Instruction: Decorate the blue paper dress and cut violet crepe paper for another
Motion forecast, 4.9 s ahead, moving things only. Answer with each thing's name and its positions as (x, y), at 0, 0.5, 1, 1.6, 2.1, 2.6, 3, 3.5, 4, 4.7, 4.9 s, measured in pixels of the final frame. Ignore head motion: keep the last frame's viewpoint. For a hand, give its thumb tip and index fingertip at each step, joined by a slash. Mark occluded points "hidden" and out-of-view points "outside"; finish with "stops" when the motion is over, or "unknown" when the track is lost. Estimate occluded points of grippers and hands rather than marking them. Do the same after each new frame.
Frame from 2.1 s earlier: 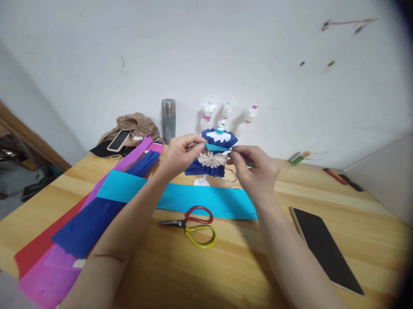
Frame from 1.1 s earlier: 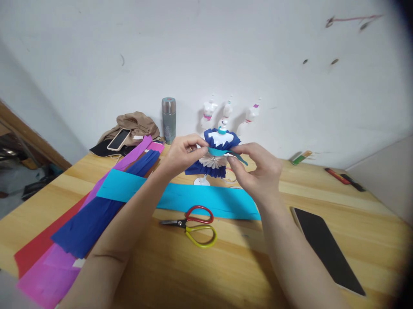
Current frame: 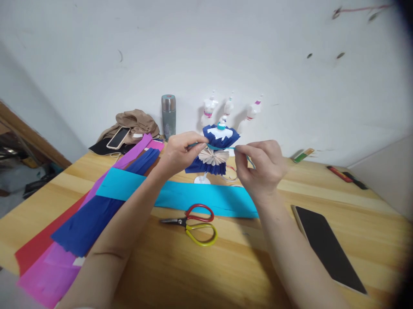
left hand: (205, 144)/(207, 146) (207, 146)/(210, 148) (201, 148)/(203, 152) (206, 154)/(207, 160) (209, 159)/(210, 164) (208, 155)/(209, 162) (203, 147)/(205, 152) (202, 142)/(204, 147) (200, 141)/(206, 146) (201, 139)/(205, 143) (201, 139)/(205, 142)
right hand: (238, 148)/(233, 152) (236, 150)/(232, 152) (238, 154)/(232, 159) (232, 159)/(228, 163) (225, 161)/(220, 164) (236, 157)/(232, 161) (238, 152)/(233, 154) (238, 151)/(231, 155) (238, 151)/(230, 155) stops

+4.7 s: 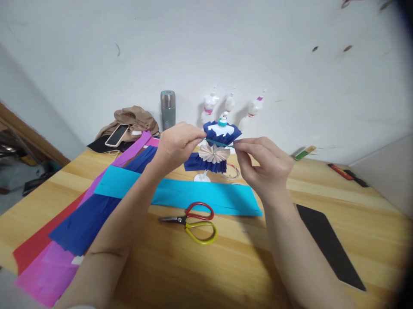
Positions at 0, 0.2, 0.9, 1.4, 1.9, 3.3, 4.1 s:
narrow turquoise paper strip: (219, 143) (218, 145) (219, 145) (217, 144) (217, 144) (226, 149) (228, 158)
left hand: (201, 136)/(206, 140) (201, 136)/(206, 139) (202, 138)/(207, 139) (200, 139)/(203, 141) (203, 138)/(204, 138) (198, 147)/(199, 149) (202, 147)/(196, 151)
right hand: (239, 149)/(230, 151) (238, 151)/(229, 154) (238, 151)/(230, 154) (238, 147)/(228, 150) (235, 147)/(227, 153) (231, 152)/(226, 155) (225, 152)/(226, 154)

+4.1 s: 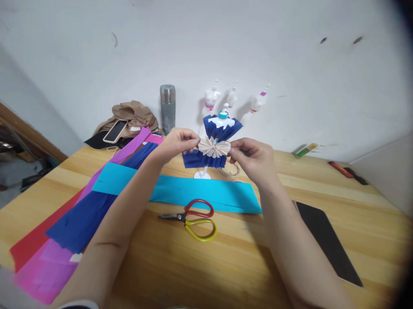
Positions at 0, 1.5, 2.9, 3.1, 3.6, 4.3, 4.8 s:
narrow turquoise paper strip: (229, 154) (230, 164) (221, 159) (221, 159) (225, 164) stops
left hand: (202, 143)/(197, 147) (179, 165)/(180, 168) (200, 154)/(199, 156) (197, 155)/(197, 157) (184, 156)/(186, 157) (197, 150)/(200, 138) (193, 139)/(195, 140)
right hand: (226, 149)/(227, 150) (224, 184)/(234, 185) (213, 160)/(223, 167) (214, 162)/(226, 169) (236, 160)/(242, 165) (232, 157)/(233, 152) (235, 160)/(234, 159)

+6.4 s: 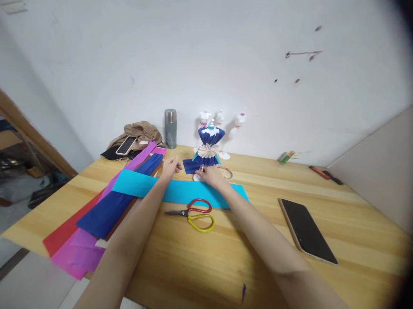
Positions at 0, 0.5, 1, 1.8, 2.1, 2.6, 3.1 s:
mannequin in blue paper dress: (208, 149) (220, 142) (250, 127) (261, 135) (263, 136) (259, 134) (259, 132)
narrow turquoise paper strip: (217, 159) (228, 155) (257, 140) hidden hidden hidden hidden
right hand: (197, 171)/(200, 173) (207, 170)/(210, 172) (230, 157)/(233, 161) (240, 154)/(244, 151) stops

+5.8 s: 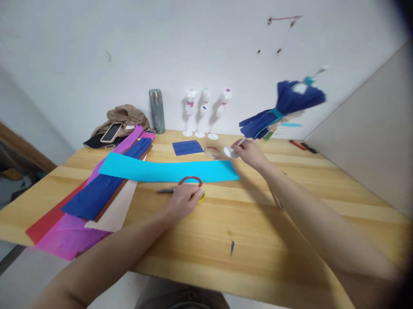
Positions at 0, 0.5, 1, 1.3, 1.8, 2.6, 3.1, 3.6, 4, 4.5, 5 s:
mannequin in blue paper dress: (279, 112) (248, 112) (251, 110) (250, 111) (249, 111) (246, 109) stops
narrow turquoise paper strip: (277, 113) (249, 118) stops
white mannequin with violet collar: (221, 106) (221, 106) (221, 106) (221, 106) (221, 106) (218, 132) (221, 147) (226, 159) (228, 163) (229, 165) (236, 171)
left hand: (202, 189)/(191, 199) (205, 191)/(192, 198) (205, 191)/(192, 198) (203, 190)/(193, 197) (202, 192)/(192, 198) (200, 187)/(189, 196) (180, 171)/(177, 179) (183, 166)/(180, 166) (182, 164)/(179, 164) stops
right hand: (232, 147)/(231, 152) (232, 132)/(233, 135) (231, 136)/(236, 139) (231, 134)/(235, 136) (229, 131)/(232, 133) (207, 166)/(212, 173) (211, 179)/(216, 188) (205, 190)/(206, 193) (204, 190)/(205, 197) stops

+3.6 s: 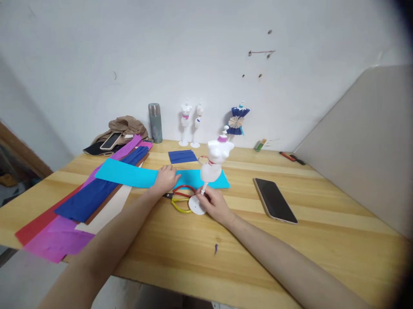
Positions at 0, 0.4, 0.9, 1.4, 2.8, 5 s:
white mannequin with violet collar: (214, 165) (216, 169) (216, 171) (223, 176) (242, 172) (226, 161)
wide turquoise crepe paper sheet: (157, 178) (157, 178) (157, 178) (157, 178) (157, 174) (127, 141)
left hand: (178, 173)/(175, 173) (177, 172)/(174, 172) (176, 171)/(175, 172) (176, 170)/(176, 172) (175, 172)/(177, 175) (132, 118)/(131, 123)
right hand: (196, 195)/(197, 198) (195, 196)/(197, 202) (194, 196)/(196, 202) (197, 196)/(197, 202) (211, 186)/(209, 192) (206, 186)/(208, 194)

